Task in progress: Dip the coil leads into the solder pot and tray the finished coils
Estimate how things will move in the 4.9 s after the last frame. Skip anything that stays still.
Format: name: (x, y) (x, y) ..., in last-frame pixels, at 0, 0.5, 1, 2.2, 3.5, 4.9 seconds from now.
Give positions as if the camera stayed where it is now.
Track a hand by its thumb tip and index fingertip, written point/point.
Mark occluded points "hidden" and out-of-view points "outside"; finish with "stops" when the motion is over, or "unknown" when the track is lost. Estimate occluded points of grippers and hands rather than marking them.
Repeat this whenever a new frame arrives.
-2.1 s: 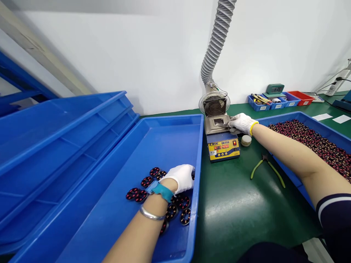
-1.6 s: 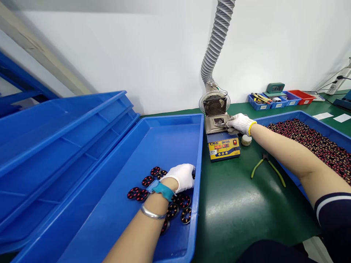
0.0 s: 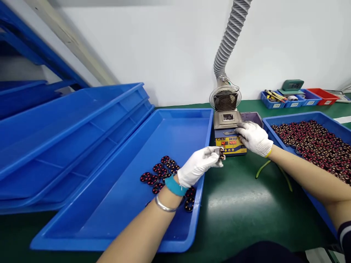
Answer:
round black coil with copper windings: (221, 154) (234, 162) (226, 156) (230, 160) (232, 152) (229, 108)
left hand: (220, 155)/(221, 149) (233, 159)/(233, 166) (231, 162)/(229, 150) (234, 167)/(233, 145) (236, 158)/(234, 167) (238, 177)/(234, 177)
right hand: (241, 139)/(236, 132) (230, 176)/(225, 148) (231, 170)/(228, 152) (233, 163)/(228, 157) (233, 154)/(233, 148) (231, 110)/(232, 107)

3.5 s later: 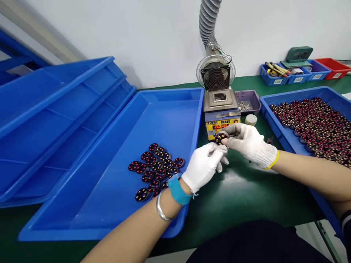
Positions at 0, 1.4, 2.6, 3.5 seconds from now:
round black coil with copper windings: (220, 138) (219, 86) (203, 129) (221, 92)
left hand: (225, 145)/(222, 155) (229, 164)/(225, 163) (203, 134)/(202, 128) (212, 138)/(214, 136)
right hand: (221, 141)/(222, 134) (221, 88)/(222, 85) (201, 131)/(199, 126) (219, 93)/(221, 89)

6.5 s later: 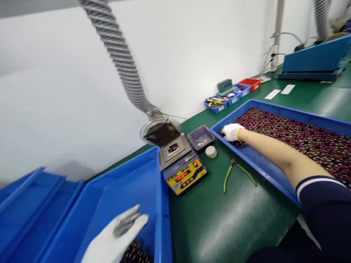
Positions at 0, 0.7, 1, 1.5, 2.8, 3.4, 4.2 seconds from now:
round black coil with red windings: hidden (185, 207) (178, 206) (187, 206) (188, 193) (183, 194) (184, 188)
left hand: (149, 215)/(142, 206) (177, 204)/(186, 196) (184, 206)/(181, 195) (190, 207)/(183, 196) (198, 215)/(189, 206) (195, 209)/(192, 204) (186, 210)/(186, 230)
right hand: (225, 137)/(225, 134) (186, 213)/(183, 199) (191, 211)/(178, 187) (190, 207)/(189, 199) (187, 195)/(183, 187) (183, 195)/(180, 189) (185, 190)/(181, 179)

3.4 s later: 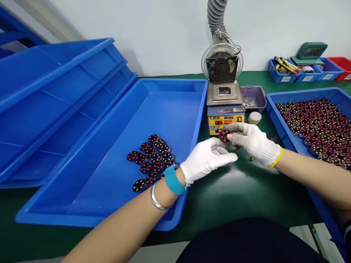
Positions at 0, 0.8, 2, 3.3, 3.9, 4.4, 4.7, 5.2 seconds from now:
round black coil with red windings: (225, 135) (229, 131) (225, 81) (217, 125) (232, 80) (228, 88) (230, 77) (227, 81)
left hand: (238, 155)/(228, 149) (227, 150)/(217, 164) (234, 162)/(231, 161) (217, 134)/(216, 129) (222, 138)/(222, 132) (224, 140)/(224, 135) (225, 141)/(225, 135) (226, 144)/(226, 138)
right hand: (226, 136)/(223, 129) (230, 134)/(228, 121) (226, 83)/(225, 75) (214, 128)/(212, 121) (231, 84)/(229, 74) (229, 89)/(228, 81) (232, 80)/(233, 76) (226, 79)/(231, 78)

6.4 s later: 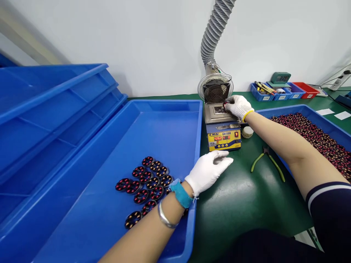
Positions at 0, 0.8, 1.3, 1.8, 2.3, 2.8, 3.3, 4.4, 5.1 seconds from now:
round black coil with red windings: (225, 106) (238, 98) (283, 138) hidden hidden hidden hidden hidden hidden
round black coil with red windings: hidden hidden hidden (168, 142) (221, 158) (228, 168) (230, 167) (226, 162) (223, 153)
left hand: (233, 159)/(230, 154) (206, 140)/(199, 135) unknown
right hand: (226, 106)/(226, 102) (238, 98)/(236, 97) (287, 141)/(281, 138) (277, 137)/(278, 132) (225, 172)/(219, 144) (233, 171)/(222, 156) (234, 170)/(222, 149) (233, 165)/(225, 153) (228, 165)/(225, 161)

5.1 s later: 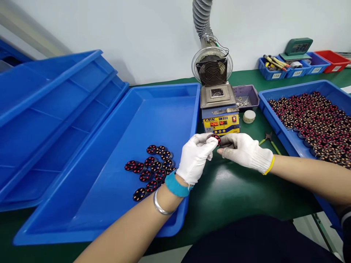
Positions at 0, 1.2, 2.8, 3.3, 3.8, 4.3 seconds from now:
round black coil with red windings: (214, 140) (210, 138) hidden hidden (218, 156) hidden

